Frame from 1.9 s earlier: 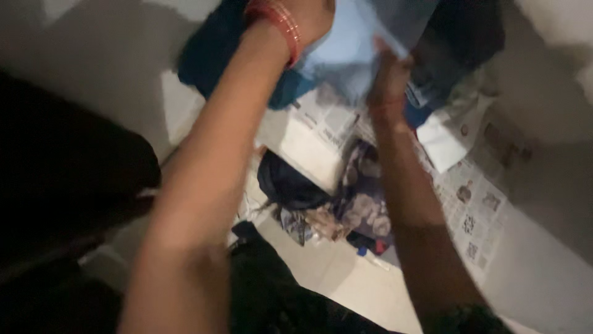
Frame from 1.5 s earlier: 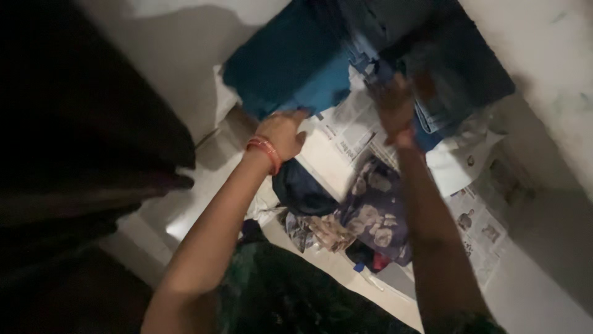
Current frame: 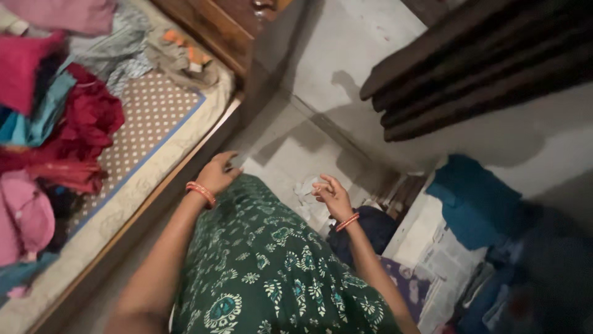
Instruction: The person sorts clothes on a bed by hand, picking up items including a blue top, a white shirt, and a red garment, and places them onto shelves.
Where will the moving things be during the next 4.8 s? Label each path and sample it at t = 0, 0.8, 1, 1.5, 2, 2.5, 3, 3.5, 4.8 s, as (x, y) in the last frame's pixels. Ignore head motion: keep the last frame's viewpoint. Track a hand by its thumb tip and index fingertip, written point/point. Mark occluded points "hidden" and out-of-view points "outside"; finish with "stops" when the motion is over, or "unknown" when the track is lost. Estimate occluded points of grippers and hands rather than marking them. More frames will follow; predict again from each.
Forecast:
bright pink folded garment: (26, 70) (26, 70) (26, 70) (26, 70) (26, 70) (26, 70) (26, 70) outside outside
left hand: (241, 169)/(235, 153) (65, 229)/(52, 216) (11, 262)/outside outside outside outside outside outside outside
right hand: (320, 188)/(321, 176) (213, 189)/(210, 175) (167, 202)/(164, 188) (93, 226)/(87, 214) (49, 192)/(43, 182) (34, 157)/(29, 149) outside outside outside

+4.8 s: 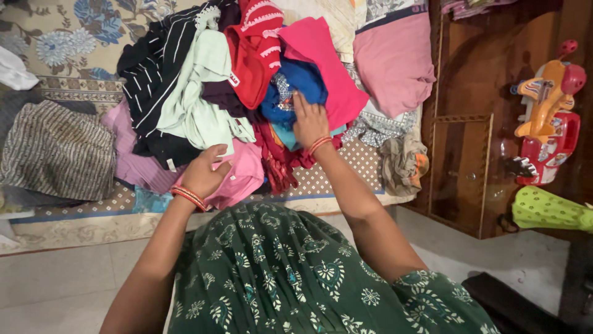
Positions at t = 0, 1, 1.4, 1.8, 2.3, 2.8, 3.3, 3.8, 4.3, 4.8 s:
blue embroidered top: (284, 97) (312, 60) (310, 67) (230, 136) (226, 152) (226, 152) (237, 156) (273, 176) (302, 206) (350, 276)
plain blue folded garment: (306, 79) (352, 38) (344, 45) stops
bright pink folded garment: (326, 70) (350, 26) (386, 83) stops
left hand: (229, 164)/(224, 146) (229, 166)/(225, 148) (247, 169)/(246, 150) (214, 186)/(222, 170) (184, 194)/(169, 181) (204, 172)/(155, 166) (222, 181)/(211, 164) (248, 198)/(257, 184) (283, 202)/(292, 196) (346, 261)/(349, 259)
right hand: (299, 122)/(298, 92) (340, 66)/(341, 52) (340, 98)/(346, 81) (218, 188)/(206, 160) (221, 200)/(214, 184) (263, 179)/(261, 168) (278, 179)/(278, 167) (315, 186)/(290, 182) (331, 231)/(318, 223) (356, 314)/(347, 298)

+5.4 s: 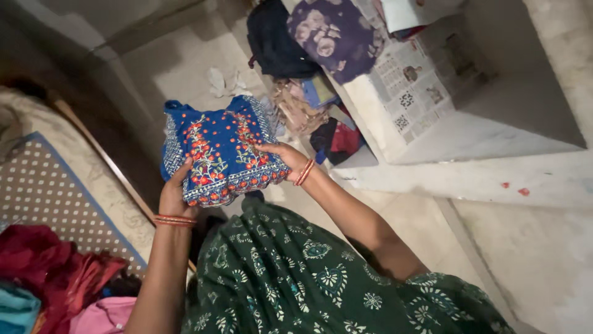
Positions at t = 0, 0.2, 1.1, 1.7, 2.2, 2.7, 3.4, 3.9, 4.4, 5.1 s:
blue embroidered top: (222, 153) (246, 142) (292, 68) outside outside outside outside outside outside outside
purple floral garment: (335, 37) (335, 37) (335, 37) (340, 29) (331, 35) (327, 45) outside outside outside outside
left hand: (189, 159)/(199, 151) (215, 146)/(222, 140) (261, 74)/(269, 72) outside outside outside outside outside outside outside
right hand: (258, 146)/(246, 148) (282, 140)/(268, 139) (323, 91)/(307, 90) (320, 52)/(324, 54) (345, 31)/(360, 13) (340, 43)/(355, 22) outside outside outside outside

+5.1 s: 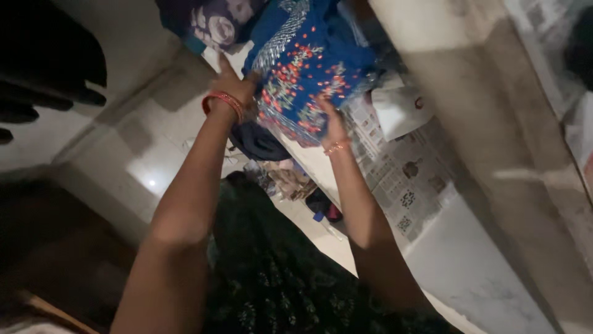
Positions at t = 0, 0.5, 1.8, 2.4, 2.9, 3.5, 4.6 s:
blue embroidered top: (306, 70) (286, 83) (282, 88) stops
left hand: (261, 72)/(231, 59) (225, 151)/(213, 146) (113, 305)/(104, 298) outside outside outside outside
right hand: (322, 103)/(321, 98) (298, 111)/(305, 112) (195, 198)/(191, 190) (199, 278)/(192, 270) outside outside outside

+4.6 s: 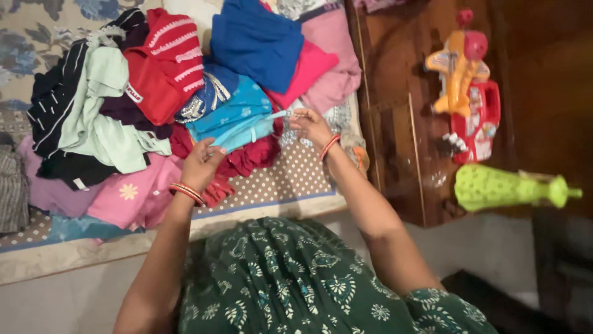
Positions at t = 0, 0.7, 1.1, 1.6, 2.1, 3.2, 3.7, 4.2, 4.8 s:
plain blue folded garment: (257, 45) (255, 39) (253, 25) (239, 147) (248, 193) outside outside outside outside
left hand: (223, 151)/(214, 140) (216, 148)/(206, 143) (225, 133)/(219, 129) (217, 120)/(245, 113) (224, 157)/(249, 155) outside outside outside outside
right hand: (297, 118)/(296, 113) (280, 59)/(287, 59) (278, 41)/(281, 28) (248, 192)/(237, 177) (236, 243)/(257, 204) outside outside outside outside

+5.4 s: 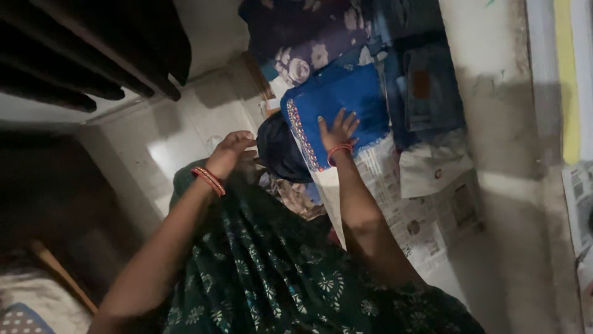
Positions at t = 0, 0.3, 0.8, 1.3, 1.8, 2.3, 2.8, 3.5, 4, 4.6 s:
plain blue folded garment: (341, 109) (337, 116) (332, 117) (332, 117) (332, 117) hidden hidden hidden hidden hidden
left hand: (249, 137)/(251, 135) (235, 141)/(232, 139) (148, 211)/(152, 206) (98, 319)/(107, 304) outside outside outside outside outside outside
right hand: (318, 118)/(344, 109) (317, 119)/(344, 108) (225, 147)/(228, 116) (146, 246)/(127, 219) outside outside outside outside outside outside

